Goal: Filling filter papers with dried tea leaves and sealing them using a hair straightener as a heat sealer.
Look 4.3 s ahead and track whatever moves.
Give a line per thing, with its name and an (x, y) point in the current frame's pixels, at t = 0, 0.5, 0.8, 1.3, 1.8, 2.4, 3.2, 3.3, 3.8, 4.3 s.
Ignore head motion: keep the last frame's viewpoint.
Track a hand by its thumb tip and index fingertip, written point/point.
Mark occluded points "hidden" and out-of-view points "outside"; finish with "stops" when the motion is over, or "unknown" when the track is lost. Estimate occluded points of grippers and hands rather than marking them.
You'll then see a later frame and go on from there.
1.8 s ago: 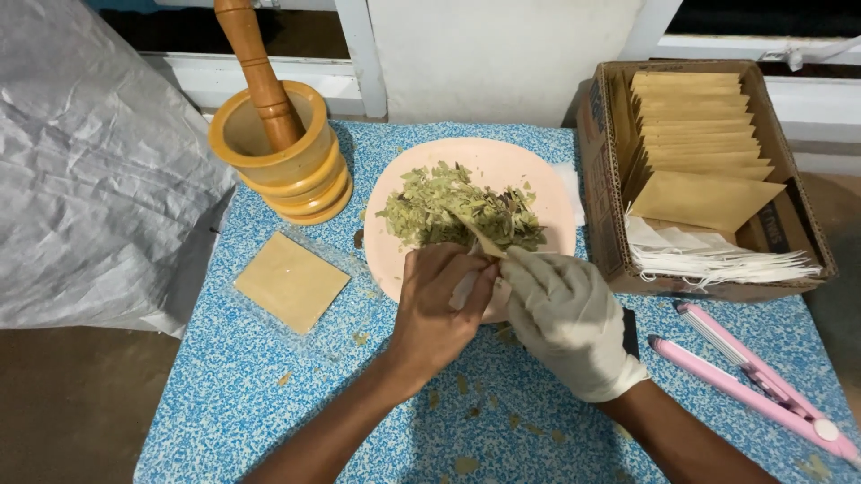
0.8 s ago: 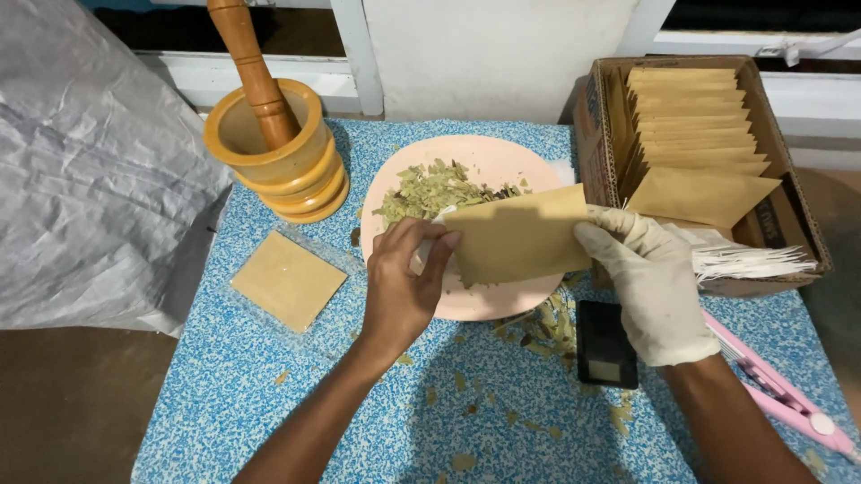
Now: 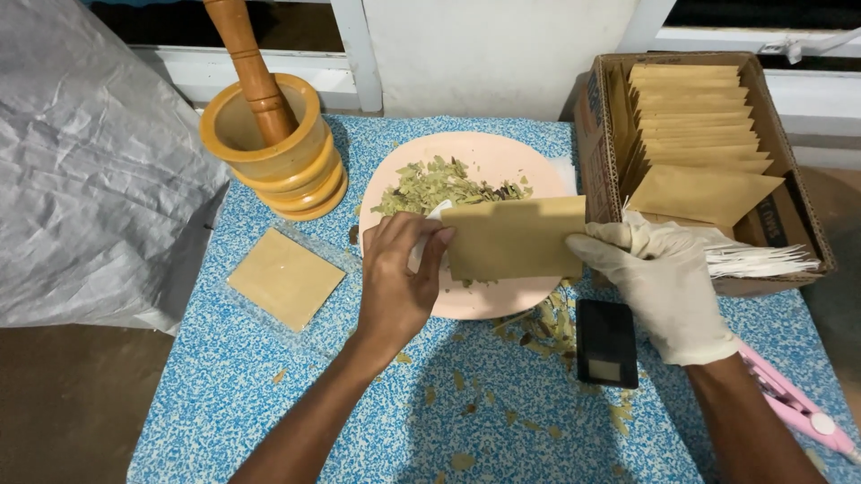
brown paper envelope: (515, 238) (509, 236) (514, 242) (510, 236) (510, 234) (520, 237) (535, 230) (535, 229) (538, 230) (523, 240)
filled white filter tea bag: (432, 223) (429, 222) (433, 220) (431, 219) (432, 219) (442, 218) hidden hidden hidden (449, 214)
left hand: (449, 234)/(446, 233) (447, 232)/(444, 235) (448, 232)/(448, 235) (446, 233)/(445, 234) (448, 234)/(446, 236) (451, 238)/(450, 235) (471, 257)/(472, 253) (470, 257)/(471, 252) (472, 256)/(468, 247) (453, 237)/(455, 229)
right hand: (573, 243)/(577, 240) (567, 255)/(565, 238) (571, 249)/(576, 261) (569, 249)/(569, 249) (571, 247)/(568, 226) (568, 248)/(558, 219) (581, 241)/(566, 214) (584, 239)/(566, 214) (586, 234)/(577, 241) (568, 253)/(547, 234)

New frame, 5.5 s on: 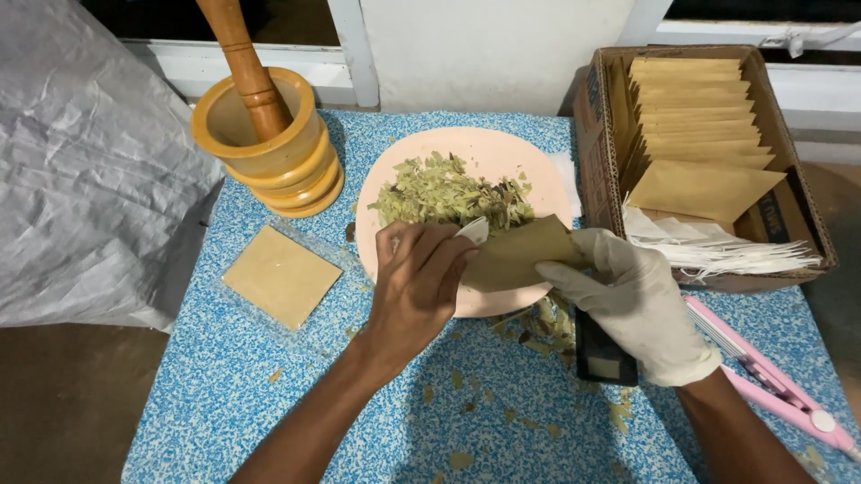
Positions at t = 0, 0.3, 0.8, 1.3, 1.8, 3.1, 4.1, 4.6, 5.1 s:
brown paper envelope: (514, 255) (515, 255) (514, 257) (513, 258) (513, 259) (487, 276) (509, 317) (494, 290) (484, 275)
filled white filter tea bag: (471, 233) (470, 232) (471, 233) (472, 233) (468, 227) (489, 231) (536, 266) (557, 236) (584, 230)
left hand: (469, 252)/(472, 251) (470, 251)/(472, 252) (473, 252)/(471, 253) (472, 251)/(472, 253) (473, 250)/(469, 245) (520, 313)/(489, 240) (532, 372)/(525, 268) (536, 351)/(504, 245) (526, 328)/(481, 230)
right hand: (544, 274)/(539, 250) (539, 277)/(542, 257) (540, 276)/(538, 262) (539, 273)/(534, 260) (546, 270)/(533, 256) (522, 327)/(500, 284) (541, 285)/(522, 249) (564, 246)/(562, 222) (564, 244)/(572, 219)

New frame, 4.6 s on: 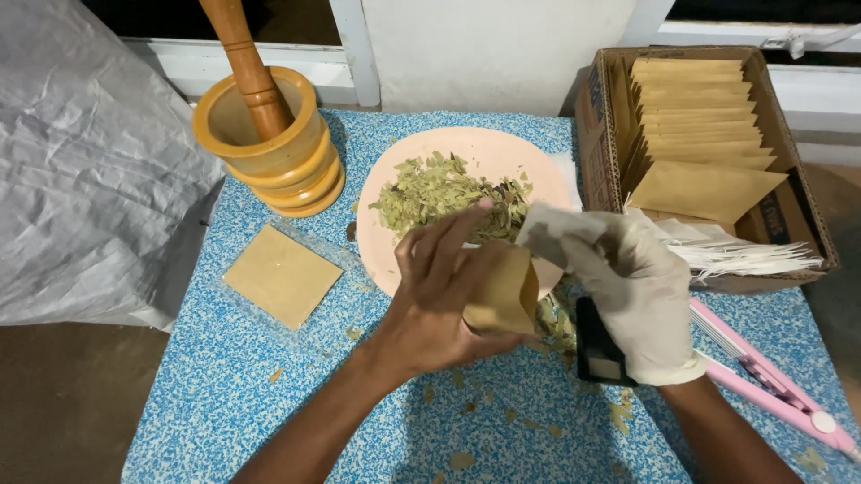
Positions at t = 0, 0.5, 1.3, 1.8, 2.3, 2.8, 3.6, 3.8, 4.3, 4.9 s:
brown paper envelope: (495, 289) (485, 274) (477, 265) (479, 264) (484, 269) (478, 277) (491, 306) (495, 313) (510, 326) (517, 330)
filled white filter tea bag: (558, 235) (585, 229) (553, 252) (550, 255) (542, 257) (545, 272) (539, 296) hidden hidden hidden
left hand: (536, 350)/(506, 245) (527, 327)/(483, 230) (521, 304)/(469, 230) (524, 312)/(473, 226) (523, 319)/(479, 227) (515, 343)/(489, 236) (516, 372)/(515, 257) (518, 376)/(517, 265) (530, 390)/(533, 287) (539, 393)/(537, 289)
right hand: (565, 245)/(563, 221) (566, 244)/(574, 218) (534, 274)/(544, 236) (536, 275)/(540, 238) (548, 270)/(543, 237) (559, 308)/(561, 224) (550, 314)/(528, 311) (539, 326)/(529, 319) (550, 345)/(561, 357) (536, 369)/(570, 368)

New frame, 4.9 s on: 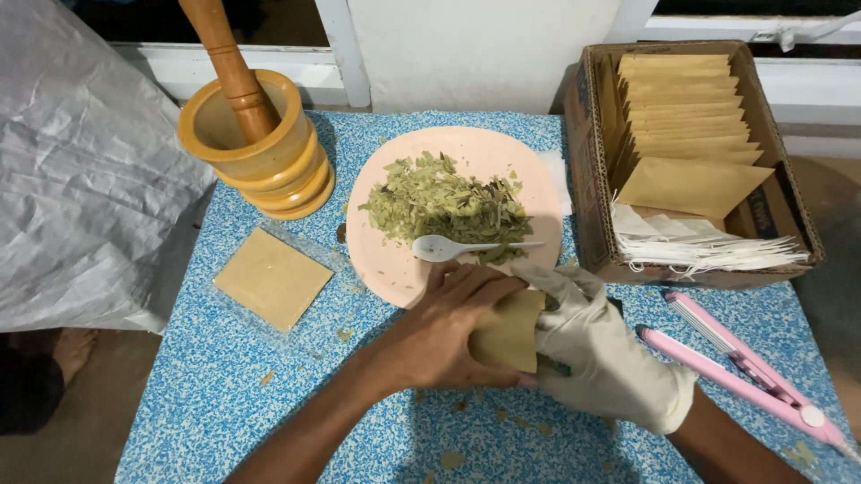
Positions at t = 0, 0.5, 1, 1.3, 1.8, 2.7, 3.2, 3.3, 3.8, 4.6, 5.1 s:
brown paper envelope: (504, 331) (501, 320) (498, 319) (497, 318) (494, 306) (508, 300) (517, 317) (517, 322) (519, 325) (519, 336) (520, 341)
left hand: (526, 393)/(525, 289) (521, 385)/(517, 276) (522, 385)/(514, 271) (522, 383)/(516, 270) (520, 373)/(510, 257) (511, 291)/(500, 268) (527, 301)/(515, 292) (532, 303)/(512, 296) (510, 292)/(480, 311) (503, 288)/(479, 306) (502, 287)/(502, 299)
right hand: (526, 369)/(559, 367) (544, 344)/(516, 325) (526, 356)/(523, 323) (549, 337)/(515, 326) (571, 304)/(571, 293) (532, 301)/(533, 289) (506, 326)/(512, 307) (502, 323)/(511, 304) (506, 300)/(518, 288) (530, 297)/(519, 277) (528, 306)/(522, 288)

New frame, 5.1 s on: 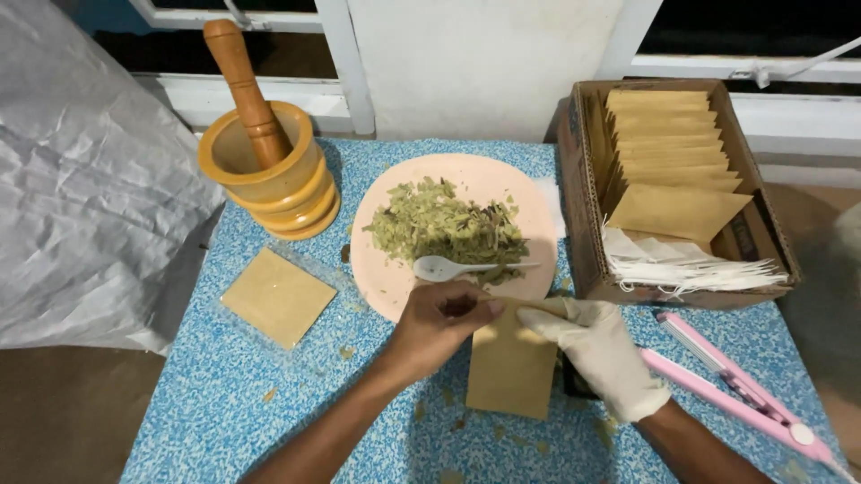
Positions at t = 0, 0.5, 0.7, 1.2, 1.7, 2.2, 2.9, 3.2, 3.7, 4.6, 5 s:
right hand: (523, 322)/(517, 305) (520, 316)/(506, 306) (524, 315)/(513, 321) (531, 313)/(536, 328) (532, 312)/(524, 315) (533, 312)/(534, 319) (524, 317)/(516, 305) (520, 319)/(508, 303) (529, 313)/(518, 308) (531, 311)/(524, 312) (531, 310)/(526, 292)

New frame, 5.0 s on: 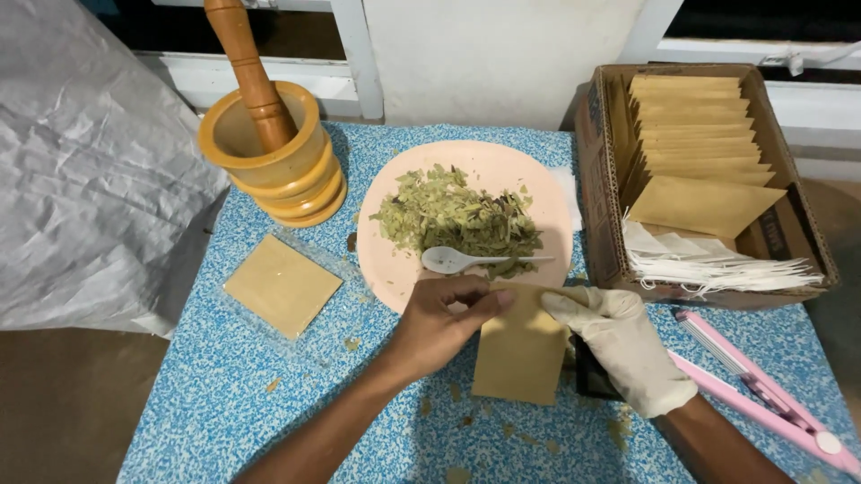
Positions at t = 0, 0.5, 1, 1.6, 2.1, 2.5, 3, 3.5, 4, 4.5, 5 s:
left hand: (507, 300)/(511, 306) (506, 297)/(504, 312) (504, 293)/(507, 307) (503, 294)/(505, 309) (511, 313)/(517, 302) (514, 314)/(520, 305) (518, 318)/(521, 308) (506, 298)/(508, 314) (508, 293)/(503, 314) (502, 294)/(491, 321) (507, 294)/(499, 318)
right hand: (544, 306)/(539, 287) (541, 299)/(539, 291) (545, 305)/(537, 286) (550, 304)/(546, 287) (541, 312)/(533, 308) (535, 319)/(529, 307) (529, 322)/(526, 309) (540, 315)/(539, 304) (535, 307)/(533, 293) (537, 307)/(532, 296) (547, 304)/(543, 294)

